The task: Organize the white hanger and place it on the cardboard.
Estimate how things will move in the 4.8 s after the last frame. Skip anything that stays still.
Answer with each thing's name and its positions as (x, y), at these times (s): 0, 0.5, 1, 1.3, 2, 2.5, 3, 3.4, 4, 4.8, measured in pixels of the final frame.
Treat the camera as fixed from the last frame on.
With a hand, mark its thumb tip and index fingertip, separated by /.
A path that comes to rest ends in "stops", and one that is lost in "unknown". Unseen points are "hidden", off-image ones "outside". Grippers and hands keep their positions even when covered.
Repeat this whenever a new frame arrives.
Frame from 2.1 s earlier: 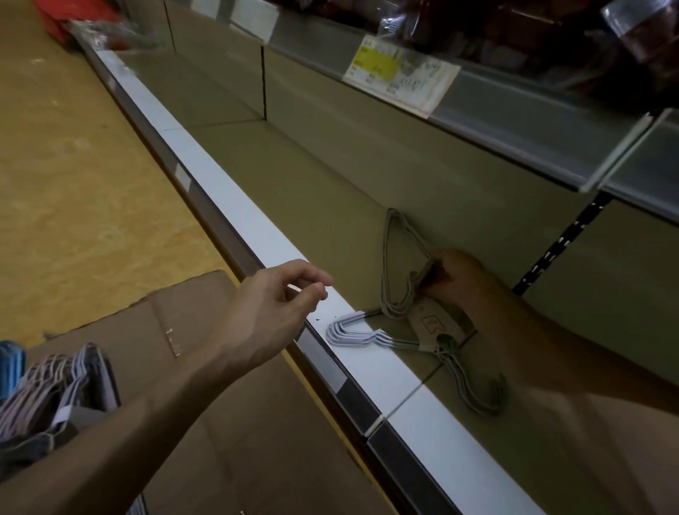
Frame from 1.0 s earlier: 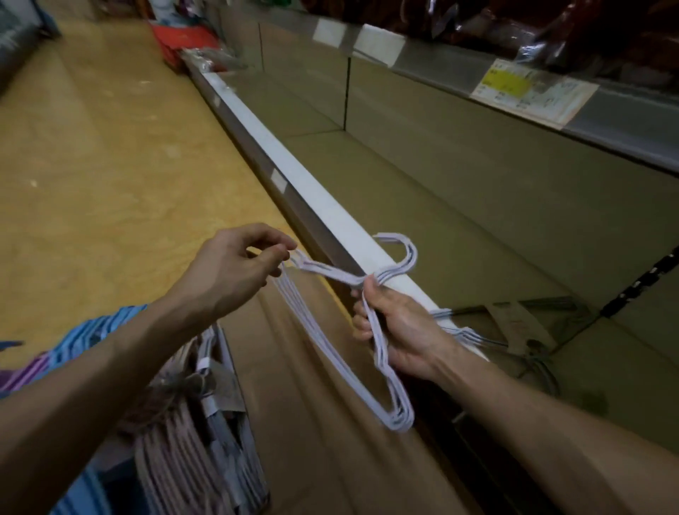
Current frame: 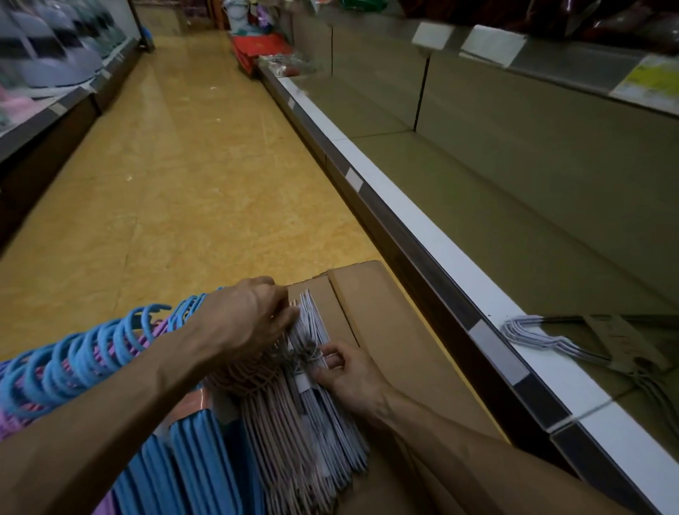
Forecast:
white hanger bundle with paper label: (615, 344) (615, 344) (616, 343) (620, 338) (508, 256) (425, 227) (393, 243) (381, 323) (349, 381) hidden
left hand: (301, 301)/(282, 312) (413, 269)/(403, 282) (529, 283)/(521, 294) (553, 298)/(552, 306) (472, 265)/(479, 291) (395, 244)/(400, 268) (373, 262)/(368, 277) (312, 248)/(313, 241) (251, 265)/(252, 255) outside
right hand: (307, 366)/(311, 353) (445, 335)/(440, 330) (630, 379)/(678, 394) (655, 368)/outside (554, 287)/(554, 285) (522, 237)/(492, 248) (429, 236)/(417, 237) (402, 298)/(390, 303) (318, 348)/(322, 324) (142, 427)/(152, 426)

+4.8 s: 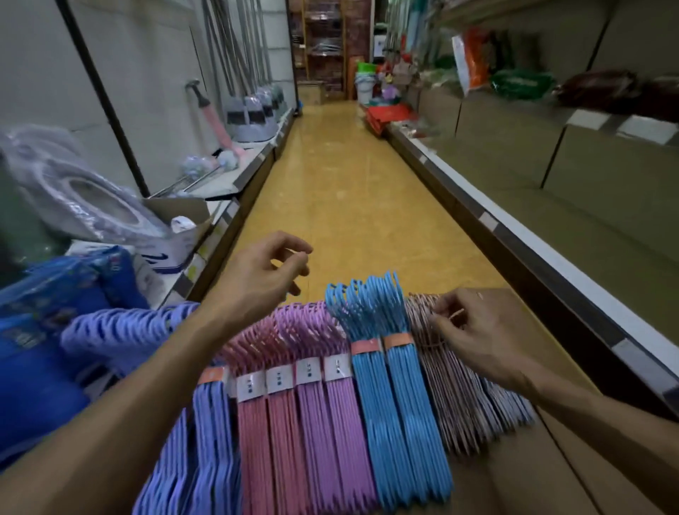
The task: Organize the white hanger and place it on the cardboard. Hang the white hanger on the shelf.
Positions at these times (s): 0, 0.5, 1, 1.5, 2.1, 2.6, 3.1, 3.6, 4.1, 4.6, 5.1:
thick stack of white hangers: (496, 391) (496, 391) (496, 391) (481, 350) (496, 344) (504, 337) (491, 280) (462, 257) outside hidden hidden
left hand: (302, 252)/(312, 252) (277, 253)/(288, 253) (420, 260)/(428, 263) (471, 307)/(461, 300) (501, 304)/(502, 294) (511, 290)/(511, 278) (459, 257)/(431, 242) (428, 221)/(431, 226) outside unknown
right hand: (432, 315)/(436, 316) (400, 346)/(403, 350) (483, 350)/(483, 347) (466, 358)/(501, 319) (479, 357)/(509, 322) (482, 335)/(512, 323) (508, 286)/(512, 270) (496, 247)/(483, 252) outside unknown

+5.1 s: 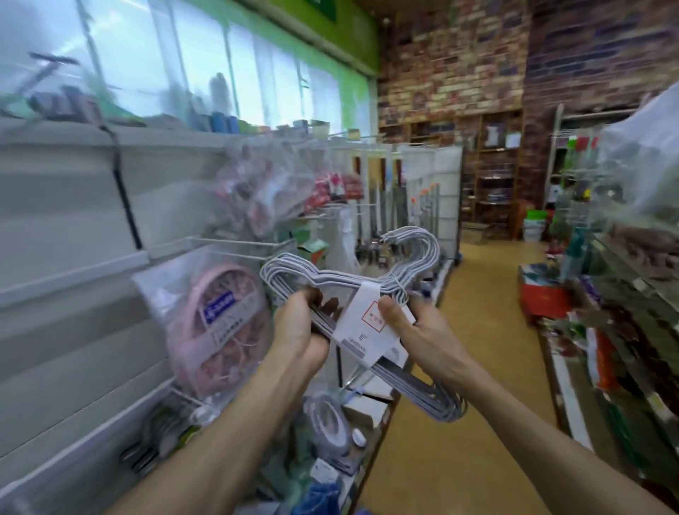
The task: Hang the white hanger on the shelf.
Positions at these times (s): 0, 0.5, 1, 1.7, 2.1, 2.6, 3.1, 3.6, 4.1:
thick stack of white hangers: (366, 322) outside hidden hidden hidden hidden hidden hidden hidden
left hand: (323, 298)/(320, 294) (65, 416)/(71, 396) unknown
right hand: (385, 299)/(380, 308) (176, 416)/(185, 398) unknown

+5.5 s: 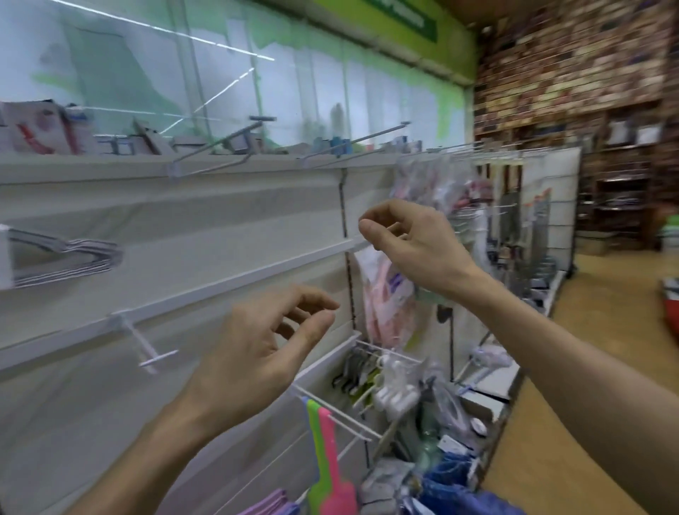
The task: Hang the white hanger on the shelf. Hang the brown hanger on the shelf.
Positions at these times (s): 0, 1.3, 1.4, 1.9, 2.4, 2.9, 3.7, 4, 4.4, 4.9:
brown hanger bundle: hidden (678, 466) (678, 466) (678, 466) (678, 466) outside outside outside outside outside
left hand: (332, 314)/(339, 308) (625, 337)/(628, 335) (623, 358)/(626, 358) outside outside outside outside outside outside outside
right hand: (362, 222)/(360, 224) (664, 302)/(661, 304) (666, 326)/(663, 329) (672, 485)/(670, 482) outside outside outside outside outside outside

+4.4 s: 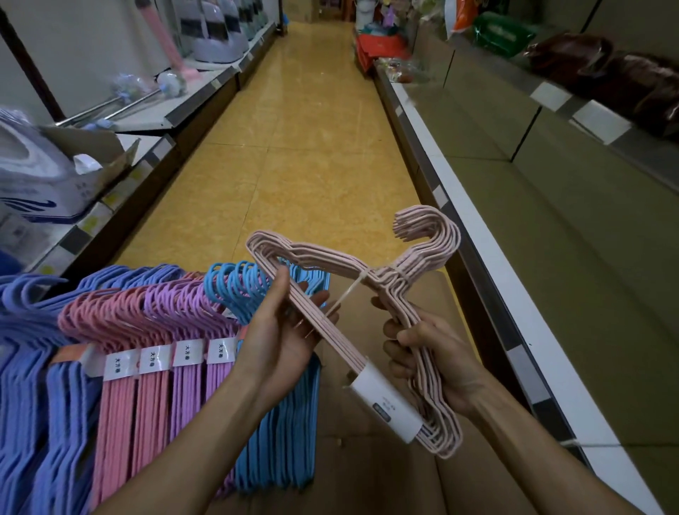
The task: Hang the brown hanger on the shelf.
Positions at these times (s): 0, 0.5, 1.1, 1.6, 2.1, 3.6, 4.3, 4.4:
brown hanger bundle: (366, 319) (325, 330) hidden hidden hidden hidden hidden hidden
left hand: (291, 269)/(312, 282) (275, 300)/(274, 315) unknown
right hand: (395, 342)/(370, 307) (349, 336)/(339, 317) unknown

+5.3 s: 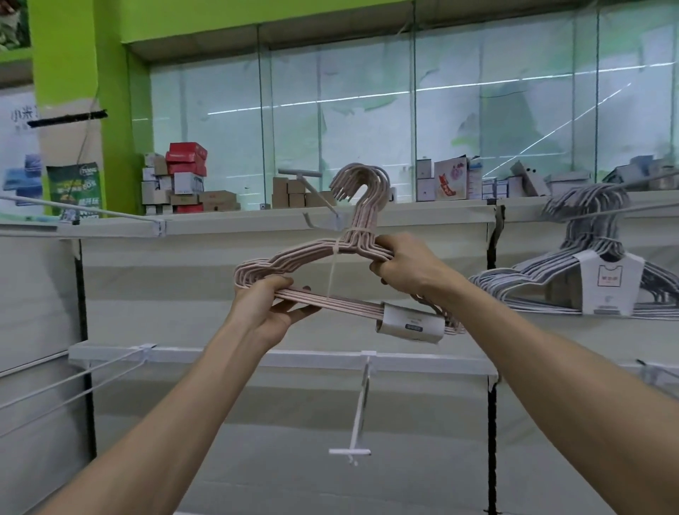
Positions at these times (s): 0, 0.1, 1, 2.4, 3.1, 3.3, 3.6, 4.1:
brown hanger bundle: (345, 278) (339, 275) (328, 289) (317, 334) hidden hidden hidden hidden
left hand: (296, 286)/(295, 276) (296, 285)/(295, 277) (303, 311)/(302, 304) outside unknown
right hand: (380, 264)/(372, 266) (375, 262)/(365, 263) (365, 276)/(353, 275) outside unknown

